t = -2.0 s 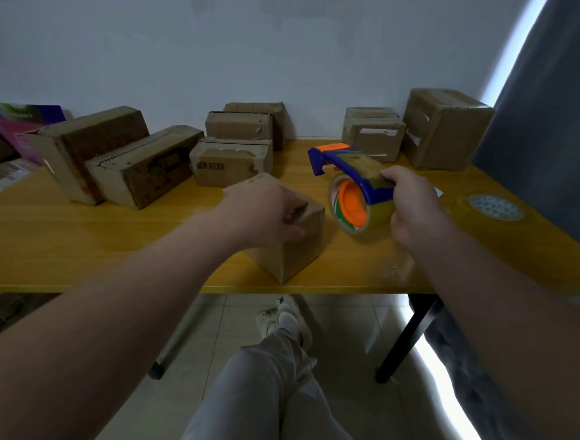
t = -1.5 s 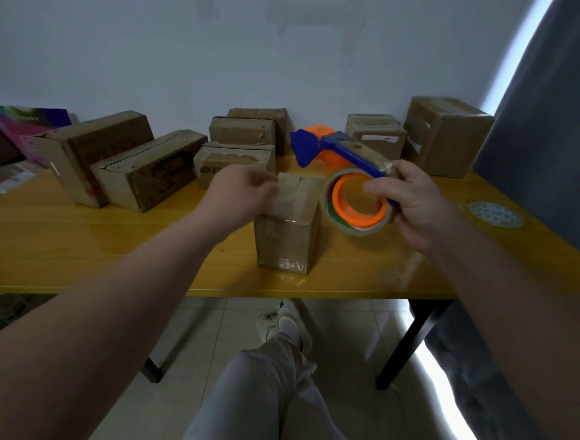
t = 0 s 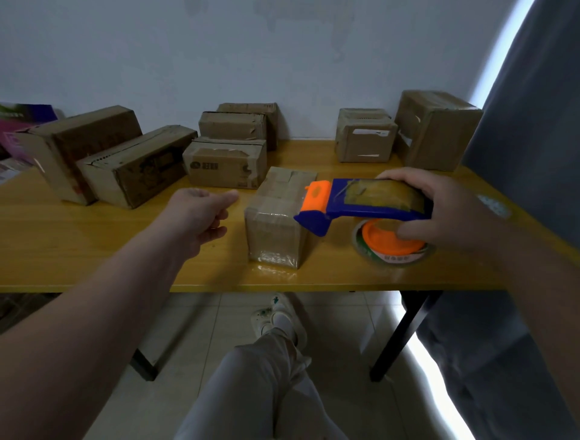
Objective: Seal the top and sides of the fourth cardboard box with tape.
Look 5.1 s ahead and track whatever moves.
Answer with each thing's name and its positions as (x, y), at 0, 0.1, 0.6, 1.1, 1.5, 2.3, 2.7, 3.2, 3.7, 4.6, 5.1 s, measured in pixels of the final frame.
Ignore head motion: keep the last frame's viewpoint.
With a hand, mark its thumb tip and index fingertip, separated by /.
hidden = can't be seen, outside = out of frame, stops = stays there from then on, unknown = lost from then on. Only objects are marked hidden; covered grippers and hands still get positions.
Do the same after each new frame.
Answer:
small taped cardboard box: (280, 216) (280, 216) (280, 216) (271, 215) (271, 209) (274, 210) (273, 209) (275, 210) (274, 211) (270, 212) (268, 212)
blue and orange tape dispenser: (370, 214) (369, 214) (356, 233) (345, 234) (326, 231) (355, 232) (339, 234) (363, 194) (370, 222) stops
left hand: (237, 193)/(228, 201) (237, 192)/(228, 201) (243, 214)/(237, 223) (230, 200)/(236, 198) (260, 229)/(266, 179) (257, 244)/(285, 192) (246, 238)/(284, 193) (259, 225)/(287, 187) (269, 214)/(289, 182) (263, 217)/(267, 209) (262, 222)/(261, 206)
right hand: (386, 232)/(373, 175) (387, 236)/(373, 176) (370, 257)/(364, 203) (359, 256)/(351, 204) (337, 250)/(336, 202) (359, 237)/(346, 192) (342, 227)/(330, 208) (356, 198)/(380, 167) (296, 234)/(288, 194) (278, 219)/(274, 200) (272, 214)/(273, 207)

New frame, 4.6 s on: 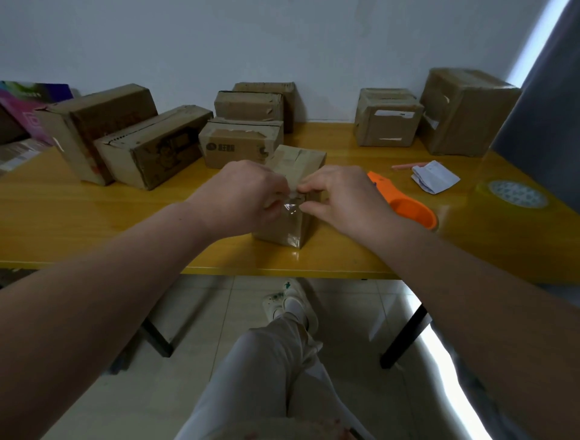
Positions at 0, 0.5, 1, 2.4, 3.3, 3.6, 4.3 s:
small taped cardboard box: (290, 195) (288, 195) (287, 196) (295, 176) (289, 208) (288, 209) (294, 206)
left hand: (283, 200)/(287, 192) (282, 205)/(282, 188) (273, 214)/(281, 176) (284, 179)/(291, 131) (276, 165)/(282, 184) (279, 165)/(281, 185) (284, 176)/(278, 190)
right hand: (298, 202)/(294, 183) (292, 197)/(293, 190) (300, 202)/(301, 198) (310, 129)/(318, 139) (264, 206)/(299, 194) (262, 214)/(285, 186) (317, 218)/(313, 196)

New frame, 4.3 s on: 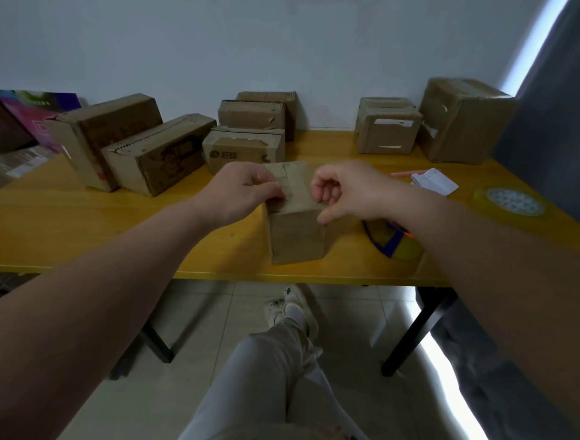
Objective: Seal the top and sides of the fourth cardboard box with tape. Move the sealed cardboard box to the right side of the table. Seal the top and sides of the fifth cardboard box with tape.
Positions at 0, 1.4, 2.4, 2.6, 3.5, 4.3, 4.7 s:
small taped cardboard box: (295, 213) (377, 133) (397, 127) stops
blue and orange tape dispenser: (393, 236) (393, 236) (393, 236) (393, 236) (393, 236) (378, 145) (324, 154)
cardboard box with worn corrugated top: (251, 115) (251, 115) (260, 121) (257, 123) (297, 195) (310, 212) (310, 218)
left hand: (285, 184)/(279, 197) (298, 137)/(298, 128) (246, 107)/(239, 97) (243, 113)/(227, 102) (296, 174)/(275, 135) (302, 213)/(313, 167) (298, 213)/(311, 168)
right hand: (317, 225)/(313, 204) (374, 138)/(358, 108) (288, 124)/(281, 102) (277, 125)/(277, 100) (333, 175)/(333, 155) (387, 119)/(400, 105) (335, 159)/(327, 112)

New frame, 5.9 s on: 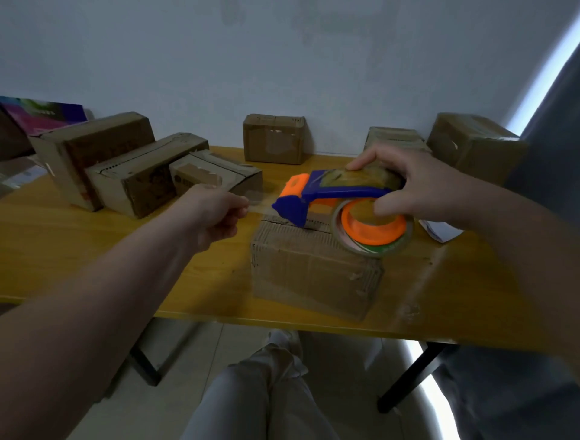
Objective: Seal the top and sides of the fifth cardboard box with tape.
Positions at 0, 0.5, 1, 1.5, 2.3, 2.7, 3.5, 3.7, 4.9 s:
blue and orange tape dispenser: (349, 205) (341, 210) (342, 209) (339, 207) (384, 210) (394, 230) (382, 224) (387, 239) (364, 246)
cardboard box with worn corrugated top: (315, 269) (315, 269) (315, 270) (316, 269) (321, 268) (321, 266) (289, 261) (290, 262) (287, 253)
left hand: (246, 203)/(248, 207) (255, 220)/(252, 232) (261, 241)/(258, 250) (291, 244)/(287, 234) (304, 241)/(296, 203) (327, 259)/(326, 208) (303, 250)/(299, 209) (303, 248)/(295, 204) (323, 259)/(334, 218)
right hand: (368, 214)/(343, 174) (345, 206)/(324, 180) (345, 206)/(324, 180) (342, 205)/(323, 179) (406, 213)/(380, 180) (422, 241)/(404, 205) (410, 232)/(393, 196) (414, 252)/(400, 221) (385, 264)/(388, 227)

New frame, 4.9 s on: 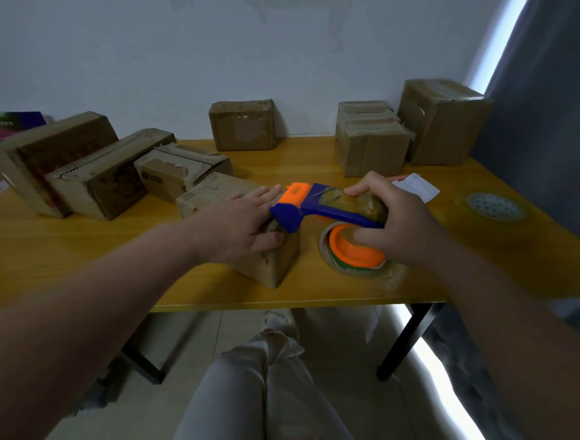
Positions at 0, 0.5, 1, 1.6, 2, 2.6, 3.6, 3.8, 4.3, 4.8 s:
blue and orange tape dispenser: (337, 220) (342, 229) (354, 237) (367, 242) (381, 248) (332, 252) (329, 221) (328, 220) (328, 258) (358, 220)
left hand: (287, 235)/(296, 194) (279, 239)/(290, 192) (277, 238)/(289, 193) (277, 240)/(290, 193) (278, 239)/(291, 192) (280, 210)/(295, 193) (277, 209)/(292, 193) (276, 209)/(292, 192) (275, 209)/(290, 191) (287, 196)/(286, 190)
right hand: (347, 232)/(344, 194) (358, 246)/(345, 201) (372, 265)/(353, 209) (392, 271)/(365, 209) (402, 276)/(382, 215) (328, 255)/(326, 227) (312, 213)/(321, 212) (314, 210)/(326, 212) (301, 251)/(313, 244) (325, 205)/(348, 177)

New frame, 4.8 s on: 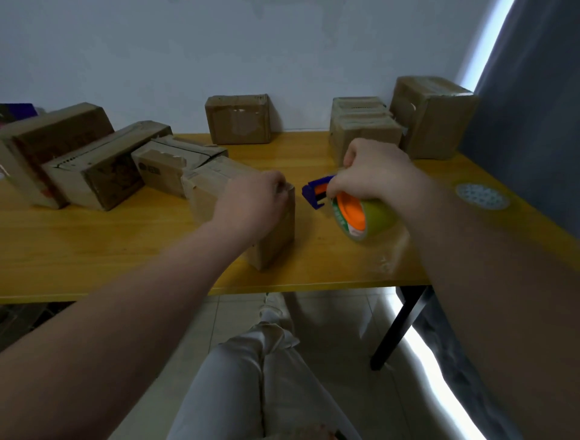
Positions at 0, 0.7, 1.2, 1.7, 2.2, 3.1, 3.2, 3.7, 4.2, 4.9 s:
blue and orange tape dispenser: (353, 205) (342, 168) (333, 157) (335, 163) (323, 172) (335, 195) (333, 195) (331, 204) (331, 203) (308, 205)
cardboard box with worn corrugated top: (241, 211) (260, 209) (267, 206) (265, 209) (265, 209) (265, 209) (265, 209) (265, 209) (265, 209) (271, 206)
left hand: (285, 182)/(284, 178) (288, 216)/(291, 180) (275, 231)/(289, 173) (247, 140)/(253, 154) (260, 170)/(264, 174) (222, 189)/(215, 207) (220, 190)/(215, 207) (229, 208)/(228, 224) (250, 222)/(235, 177) (242, 226)/(263, 176)
right hand: (322, 191)/(343, 164) (329, 168)/(362, 138) (330, 169)/(350, 138) (336, 187)/(343, 138) (330, 198)/(330, 144) (343, 208)/(321, 160) (340, 208)/(318, 160) (339, 217)/(320, 171) (338, 219)/(321, 172) (310, 218)/(304, 172)

